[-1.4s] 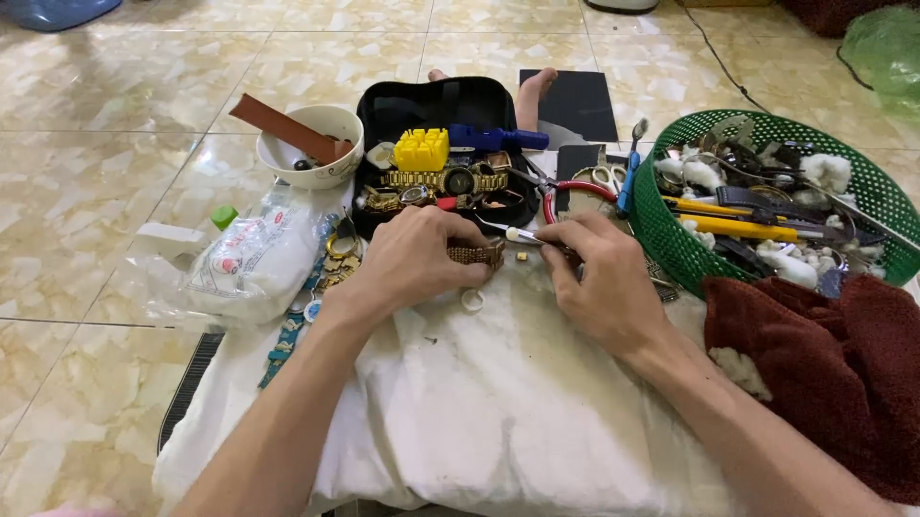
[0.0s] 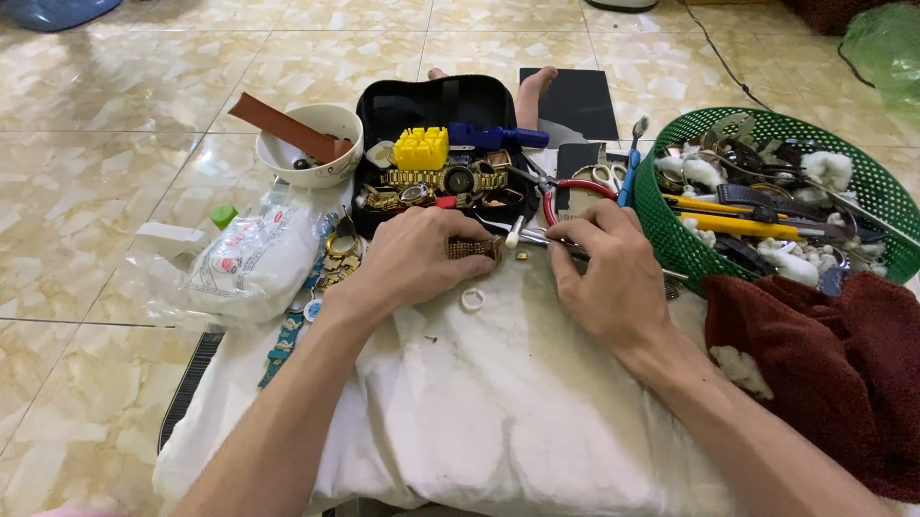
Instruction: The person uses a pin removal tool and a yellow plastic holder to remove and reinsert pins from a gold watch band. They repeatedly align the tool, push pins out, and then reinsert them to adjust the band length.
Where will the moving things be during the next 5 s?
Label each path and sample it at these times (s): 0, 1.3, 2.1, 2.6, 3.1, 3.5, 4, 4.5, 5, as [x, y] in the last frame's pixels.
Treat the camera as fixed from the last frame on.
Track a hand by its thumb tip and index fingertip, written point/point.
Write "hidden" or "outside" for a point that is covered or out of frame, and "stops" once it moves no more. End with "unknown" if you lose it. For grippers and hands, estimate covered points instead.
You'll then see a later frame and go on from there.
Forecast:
small watchmaker's hammer: [566, 246] [562, 246] [614, 259] stops
right hand: [558, 245]/[552, 238] [543, 247]/[536, 228] [500, 254]/[497, 253] [502, 246]/[501, 246] [510, 230]/[502, 236] [527, 228]/[520, 221] [506, 258]/[498, 245] stops

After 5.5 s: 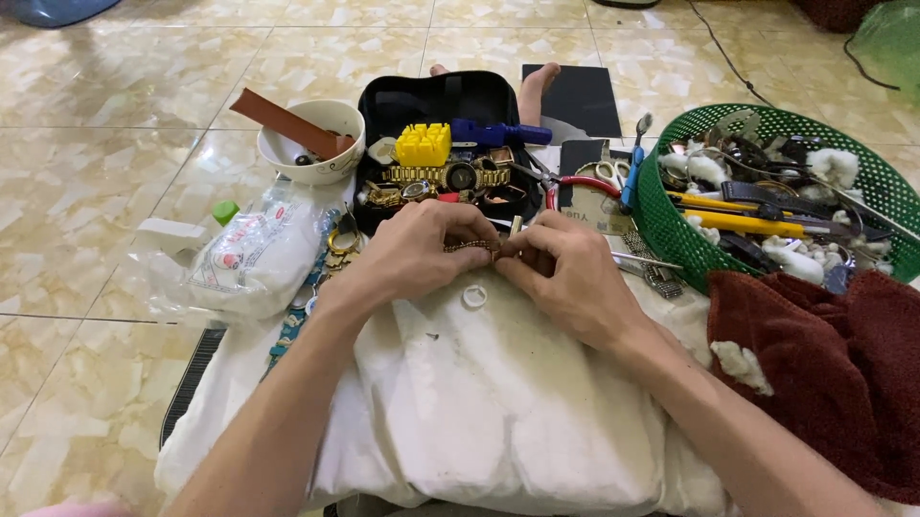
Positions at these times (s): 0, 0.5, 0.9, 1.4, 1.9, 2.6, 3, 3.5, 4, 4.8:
gold watch with link band: [470, 246] [473, 260] [475, 260] [475, 256] [456, 258] [470, 244] [471, 242] [478, 249] [479, 245] [443, 216]
left hand: [490, 257]/[500, 245] [484, 252]/[503, 237] [482, 248]/[507, 234] [478, 243]/[504, 234] [461, 220]/[488, 219] [492, 255]/[489, 245] [488, 249]/[491, 243] [488, 229]/[503, 236] [485, 215]/[489, 236] [459, 221]/[465, 217]
right hand: [501, 261]/[500, 253] [492, 264]/[501, 253] [498, 262]/[503, 254] [508, 261]/[503, 253] [509, 259]/[505, 252] [526, 256]/[513, 243] [536, 276]/[516, 269] [518, 267]/[505, 238] [500, 254]/[493, 240] [470, 192]/[476, 174]

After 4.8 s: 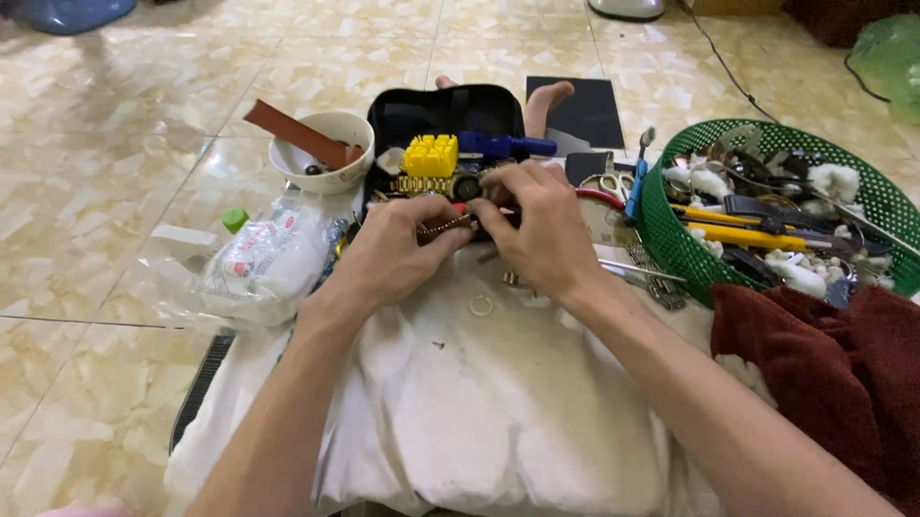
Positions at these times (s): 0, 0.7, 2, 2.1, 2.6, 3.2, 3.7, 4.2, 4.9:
gold watch with link band: [448, 225] [416, 203] [376, 193] [374, 193] [424, 238] [437, 265] [452, 272] [466, 276] [461, 278]
small watchmaker's hammer: [609, 264] [609, 264] [609, 264] [609, 264] [609, 264] [609, 264] [609, 264] [609, 264] [564, 257]
yellow plastic band holder: [430, 155] [420, 151] [437, 191] [443, 211] [467, 285] [479, 294] stops
left hand: [464, 231]/[470, 226] [433, 201]/[443, 195] [409, 184]/[419, 183] [408, 179]/[416, 176] [454, 237]/[461, 228] [470, 276]/[472, 266] [466, 282]/[471, 278] [471, 283]/[468, 284] [472, 282]/[461, 287]
right hand: [476, 202]/[481, 184] [439, 170]/[438, 159] [444, 216]/[458, 187] [456, 239]/[466, 202] [486, 313]/[480, 275] [495, 321]/[494, 273] [493, 319]/[494, 272] [494, 319]/[493, 273] [546, 260]/[545, 250]

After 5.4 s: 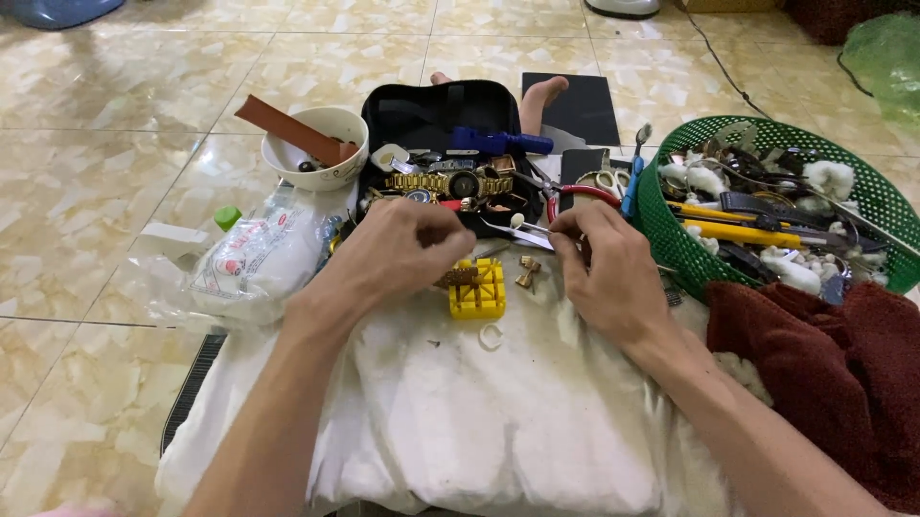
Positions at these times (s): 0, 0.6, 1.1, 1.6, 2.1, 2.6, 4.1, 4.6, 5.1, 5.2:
thin metal pin punch: hidden hidden hidden [465, 227] [461, 233] [468, 237] [468, 236] [469, 239] stops
left hand: [467, 243]/[471, 261] [488, 246]/[495, 245] [482, 199]/[494, 175] [474, 231]/[479, 221] [479, 250]/[480, 237] [486, 256]/[486, 244] stops

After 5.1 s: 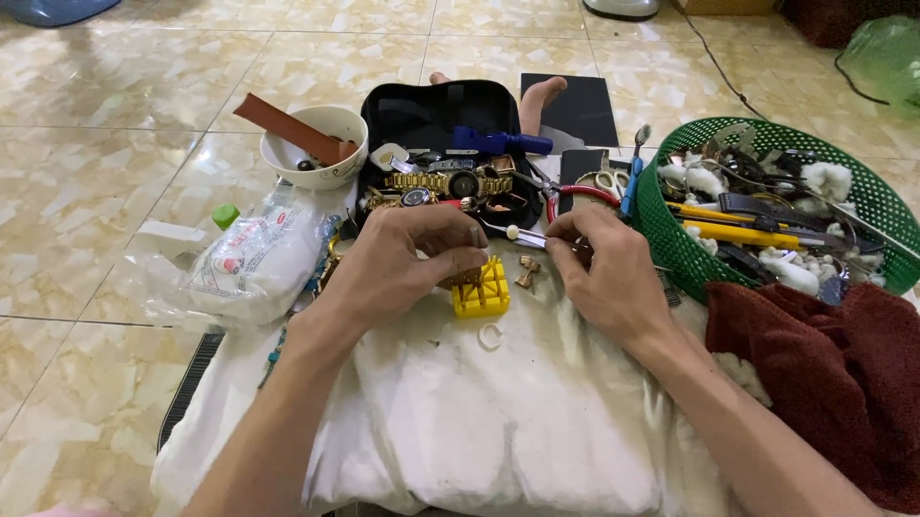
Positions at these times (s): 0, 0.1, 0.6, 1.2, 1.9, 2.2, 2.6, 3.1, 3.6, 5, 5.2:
small watchmaker's hammer: [563, 243] [564, 244] [563, 244] [566, 233] [568, 245] [568, 236] [568, 226] [574, 213] [579, 197] [584, 185] [588, 187]
right hand: [552, 242]/[548, 232] [552, 241]/[548, 232] [551, 242]/[549, 233] [572, 231]/[556, 222] [575, 246]/[566, 243] [580, 239]/[567, 236] [596, 242]/[583, 235] [611, 233]/[595, 222] [620, 222]/[604, 210] [624, 217]/[619, 190] [628, 221]/[619, 193]

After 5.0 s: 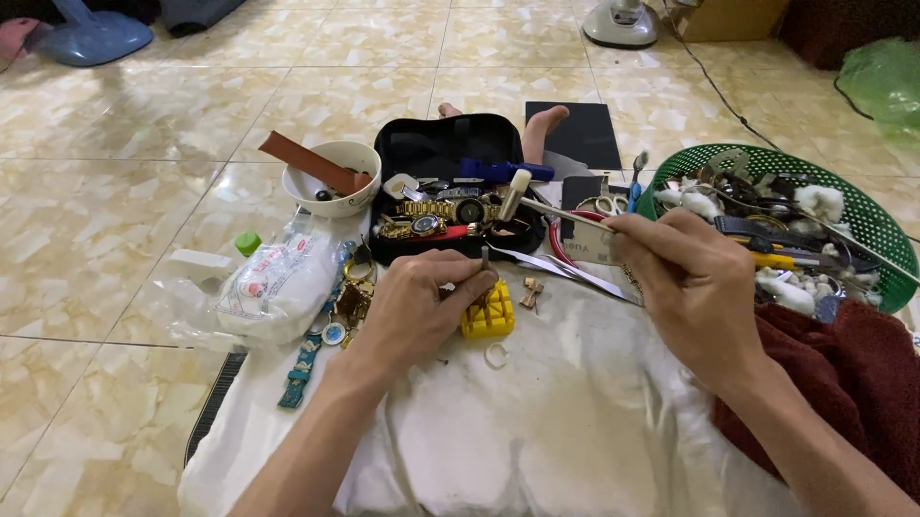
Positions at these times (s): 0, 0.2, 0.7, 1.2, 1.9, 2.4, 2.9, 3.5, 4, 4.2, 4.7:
gold watch with link band: [466, 299] [466, 299] [466, 299] [455, 285] [468, 263] [468, 250] [479, 268] [476, 265] [463, 266] [465, 265] [455, 273]
small watchmaker's hammer: [575, 217] [578, 219] [563, 254] [556, 277] [617, 307] stops
thin metal pin punch: [484, 258] [486, 260] [486, 269] [480, 257] [470, 214] [467, 212] [482, 216] [478, 213] [447, 199] hidden hidden
left hand: [491, 280]/[493, 269] [493, 281]/[494, 267] [491, 285]/[491, 272] [486, 278]/[483, 279] [491, 232]/[486, 254] [484, 222]/[483, 240] [506, 239]/[502, 253] [492, 223]/[501, 249] [472, 217]/[476, 226] [461, 240]/[459, 251] [441, 240]/[446, 265]
right hand: [618, 242]/[613, 217] [622, 246]/[613, 220] [594, 268]/[584, 246] [583, 281]/[568, 274] [495, 283]/[494, 286] [532, 286]/[536, 292] [502, 270]/[503, 265] [484, 257]/[488, 255] [489, 268]/[494, 267] [497, 264]/[496, 261] [500, 268]/[490, 261]

